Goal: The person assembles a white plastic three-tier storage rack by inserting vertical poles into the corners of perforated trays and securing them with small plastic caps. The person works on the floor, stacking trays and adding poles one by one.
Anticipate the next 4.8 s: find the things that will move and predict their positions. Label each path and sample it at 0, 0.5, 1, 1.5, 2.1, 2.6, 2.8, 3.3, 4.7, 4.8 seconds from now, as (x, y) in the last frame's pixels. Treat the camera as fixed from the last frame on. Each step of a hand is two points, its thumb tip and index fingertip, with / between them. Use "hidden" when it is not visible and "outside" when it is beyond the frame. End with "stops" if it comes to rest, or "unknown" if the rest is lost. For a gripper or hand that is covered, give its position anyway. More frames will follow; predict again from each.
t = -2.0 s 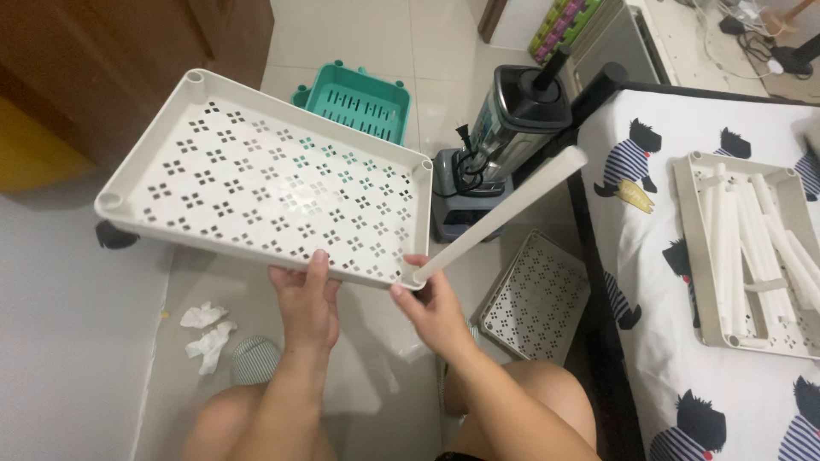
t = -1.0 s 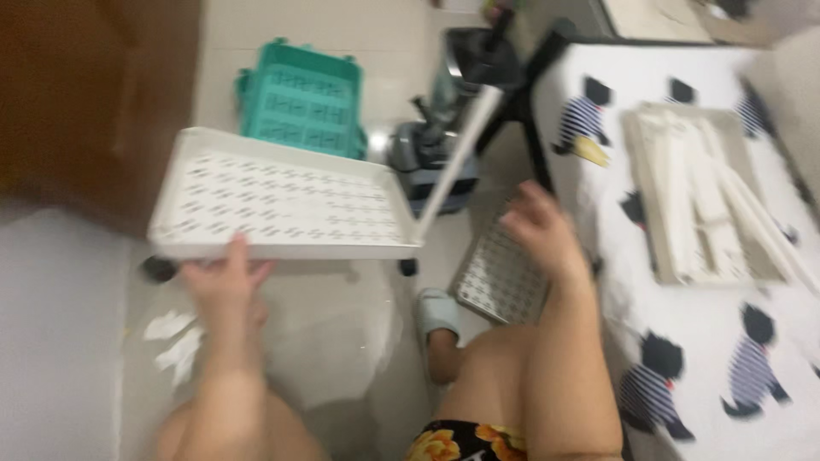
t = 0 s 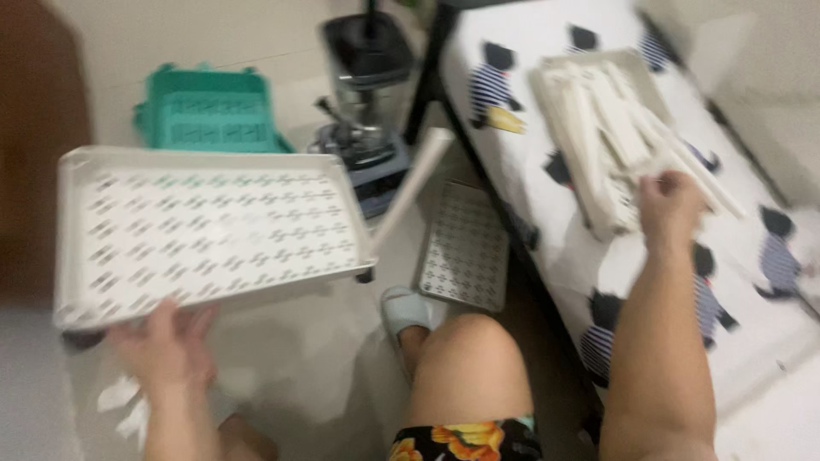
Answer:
white perforated tray with caster wheels: (211, 237) (227, 228) (195, 217) (205, 219) (235, 227) (151, 217) (164, 221) (184, 243) (255, 277) (256, 281)
white plastic pole: (410, 192) (412, 223) (359, 263) (358, 283) (385, 306) (360, 138) (369, 142) (353, 145) (362, 237) (351, 240)
white plastic pole: (628, 134) (321, 181) (286, 202) (304, 202) (315, 212) outside outside outside (133, 324) (148, 324)
left hand: (170, 304)/(114, 301) (217, 293)/(166, 284) (230, 292)/(187, 281) (235, 291)/(199, 279) (250, 297)/(215, 278) (103, 309)/(59, 308) (96, 313)/(61, 305) (105, 313)/(79, 304) (166, 332)/(158, 329) (176, 333)/(170, 332)
right hand: (644, 177)/(652, 183) (235, 256)/(234, 232) (191, 266)/(197, 244) (200, 268)/(209, 245) (207, 272)/(217, 250) (323, 242)/(308, 230) (356, 187)/(372, 146) (347, 198)/(339, 181) (362, 188)/(341, 207) (367, 188)/(340, 210)

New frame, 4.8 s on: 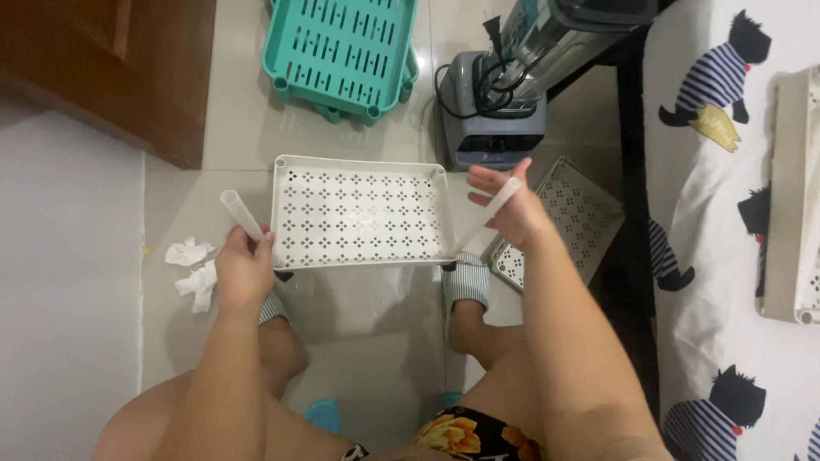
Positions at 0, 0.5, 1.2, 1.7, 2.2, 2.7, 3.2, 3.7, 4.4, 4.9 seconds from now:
white perforated tray with caster wheels: (361, 214) (358, 195) (359, 195) (359, 209) (362, 203) (369, 212) (369, 212) (369, 212) (335, 233) (335, 229)
white plastic pole: (487, 215) (445, 222) (441, 229) (441, 245) (447, 242) (462, 245) (462, 245) (462, 245) (367, 308) (290, 305)
white plastic pole: (245, 218) (268, 238) (271, 237) (274, 245) (278, 239) (290, 253) (290, 253) (283, 243) (230, 193) (265, 136)
white plastic pole: hidden hidden hidden hidden hidden outside outside (418, 172) (382, 229) (403, 275)
left hand: (268, 237)/(261, 233) (268, 237)/(246, 224) (266, 232)/(262, 232) (266, 236)/(260, 234) (271, 228)/(264, 223) (298, 226)/(269, 182) (298, 226)/(275, 198) (269, 230)/(267, 213) (384, 323)/(373, 307) (311, 315)/(306, 310)
right hand: (530, 160)/(476, 170) (449, 215)/(462, 213) (453, 229)/(461, 231) (452, 238)/(459, 242) (451, 236)/(461, 236) outside outside (451, 190)/(452, 178) (411, 234)/(409, 225) (423, 269)/(417, 271)

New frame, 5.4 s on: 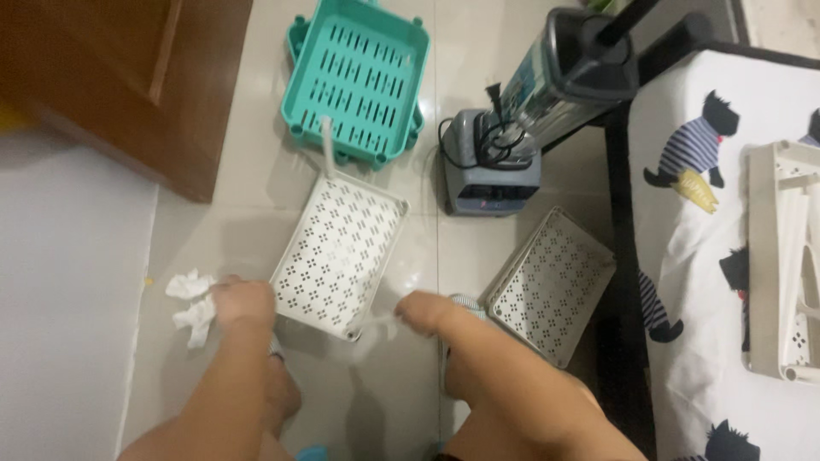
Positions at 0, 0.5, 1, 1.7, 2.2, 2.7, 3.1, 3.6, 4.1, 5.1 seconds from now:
white perforated tray with caster wheels: (338, 256) (339, 244) (356, 274) (356, 275) (356, 272) (356, 260) (373, 265) stops
white plastic pole: (250, 297) (231, 233) (262, 235) (265, 238) (265, 235) (263, 233) (269, 231) (291, 231) stops
white plastic pole: (328, 147) (390, 146) (439, 207) (434, 208) (438, 204) (429, 180) (447, 190) stops
white plastic pole: (382, 319) (393, 277) (450, 284) (450, 296) (450, 295) (461, 267) (473, 277) stops
white plastic pole: hidden hidden hidden hidden hidden hidden hidden (782, 272) (718, 281) (367, 303)
left hand: (259, 298)/(254, 298) (226, 229)/(212, 229) (261, 227)/(230, 217) (252, 226)/(246, 221) (253, 225)/(246, 221) (251, 222)/(244, 216) (256, 226)/(242, 210) (298, 212)/(258, 170) (342, 252)/(322, 208) (322, 274)/(311, 245)
right hand: (411, 315)/(399, 309) (418, 290)/(414, 288) (466, 282)/(470, 279) (463, 298)/(470, 303) (460, 304)/(468, 308) (475, 274)/(473, 259) (495, 276)/(499, 249) (788, 341)/(797, 332) (731, 280)/(716, 270) (351, 304)/(355, 301)

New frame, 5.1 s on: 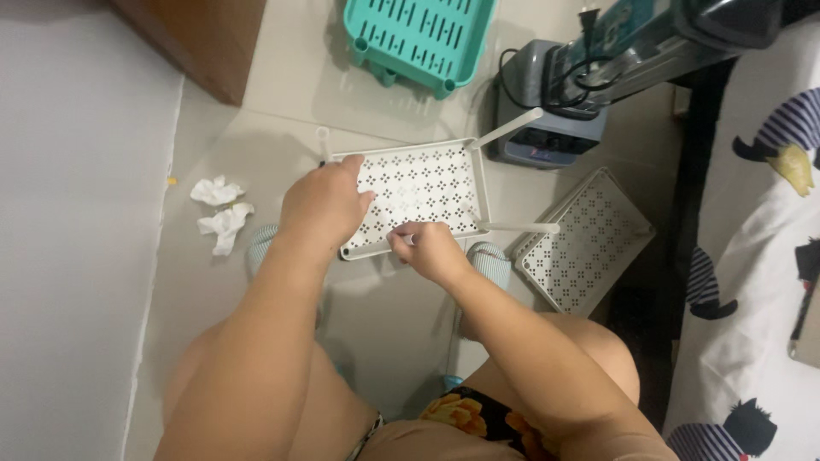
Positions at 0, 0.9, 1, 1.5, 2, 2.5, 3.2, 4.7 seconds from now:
white plastic pole: (325, 143) (325, 143) (325, 143) (325, 143) (322, 139) (337, 110) (365, 122) (365, 122)
white plastic pole: (507, 128) (507, 128) (507, 128) (507, 128) (507, 121) (527, 141) (536, 148) (536, 148)
white plastic pole: (519, 227) (519, 227) (519, 227) (519, 227) (507, 222) (500, 245) (548, 258) (548, 258)
white plastic pole: (407, 239) (374, 256) (357, 265) (359, 264) (345, 244) (321, 229) (331, 236) (331, 236)
white plastic pole: hidden hidden hidden hidden hidden hidden outside (301, 98)
left hand: (368, 199)/(356, 164) (367, 194)/(352, 174) (367, 193)/(351, 174) (368, 202)/(355, 175) (353, 259)/(348, 244) (309, 220)/(309, 218) (365, 217)/(350, 182) (300, 102)/(285, 89)
right hand: (390, 238)/(392, 235) (366, 260)/(368, 258) (353, 267)/(360, 269) (349, 259)/(359, 262) (495, 202)/(511, 166) (520, 244)/(524, 240) outside (482, 221)/(485, 196)

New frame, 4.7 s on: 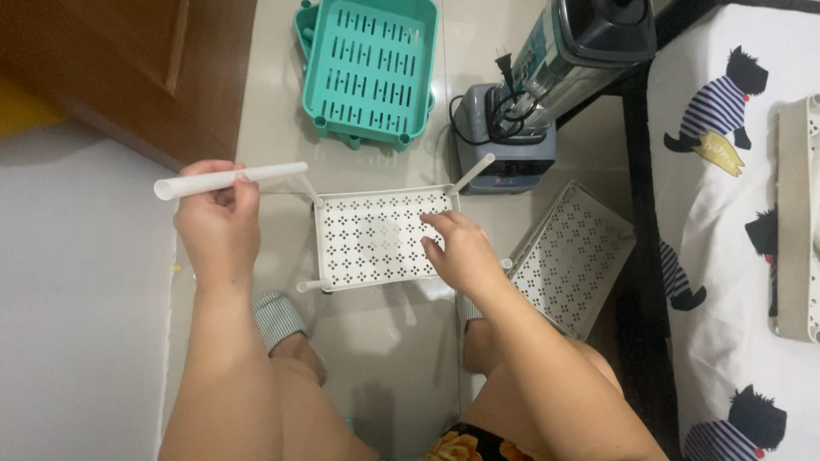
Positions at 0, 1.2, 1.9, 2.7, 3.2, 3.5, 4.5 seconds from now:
white plastic pole: (311, 284) (311, 284) (311, 284) (311, 284) (311, 284) (314, 278) (320, 259)
white plastic pole: (231, 179) (545, 262) outside outside outside hidden hidden
white perforated tray: (573, 256) (573, 256) (563, 244) (574, 256) (512, 211) (383, 204) (394, 139)
left hand: (244, 179)/(231, 171) (466, 246)/(462, 225) (424, 256)/(416, 226) (423, 257)/(414, 224) (448, 254)/(441, 226) (297, 196)/(299, 167) (334, 259)/(322, 257)
right hand: (425, 239)/(424, 218) (541, 294)/(528, 281) (564, 297)/(560, 285) (602, 270)/(598, 259) (485, 324)/(483, 287) (421, 322)/(418, 272) (441, 245)/(459, 191)

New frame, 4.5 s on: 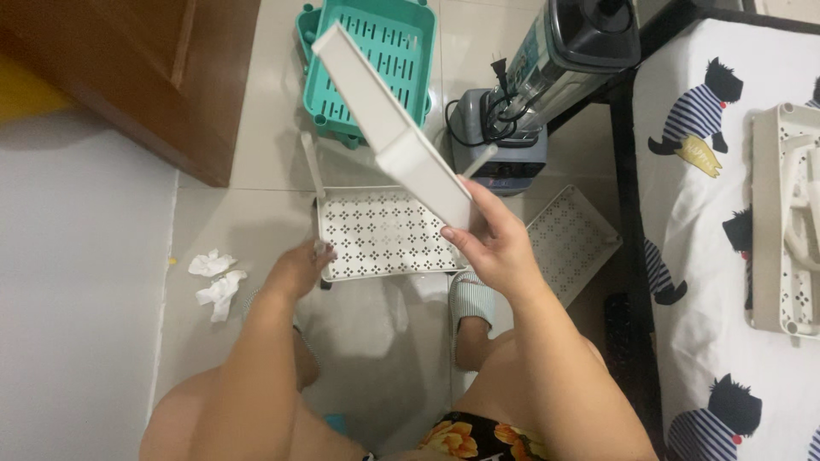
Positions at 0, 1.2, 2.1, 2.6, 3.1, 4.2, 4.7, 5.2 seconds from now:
white perforated tray with caster wheels: (391, 232) (272, 279) (269, 291) (262, 268) (291, 242) (300, 269) (316, 249) (324, 233)
white plastic pole: (313, 164) (283, 145) (288, 155) (328, 146) (348, 142) (351, 146) (372, 127) (332, 80)
white plastic pole: (479, 161) (404, 219) (409, 223) (418, 215) (387, 174) hidden (407, 204) (398, 141)
white plastic pole: hidden (432, 296) (425, 307) (428, 300) hidden (430, 352) (432, 349) hidden
white plastic pole: (320, 250) (298, 261) (288, 271) (315, 275) (349, 282) (326, 264) (340, 268) (373, 311)
white perforated tray: (397, 134) (432, 175) (431, 181) (456, 179) (462, 191) (460, 208) (473, 219) (477, 184)
left hand: (334, 250)/(322, 248) (393, 208)/(386, 180) (397, 211)/(396, 187) (435, 242)/(436, 208) (438, 271)/(442, 236) (428, 236)/(422, 219) (439, 256)/(434, 232) (351, 209)/(329, 178)
right hand: (444, 233)/(463, 181) (458, 233)/(471, 197) (453, 251)/(462, 206) (470, 238)/(469, 206) (461, 238)/(454, 223) (465, 219)/(468, 184) (489, 210)/(479, 188) (453, 272)/(442, 257)

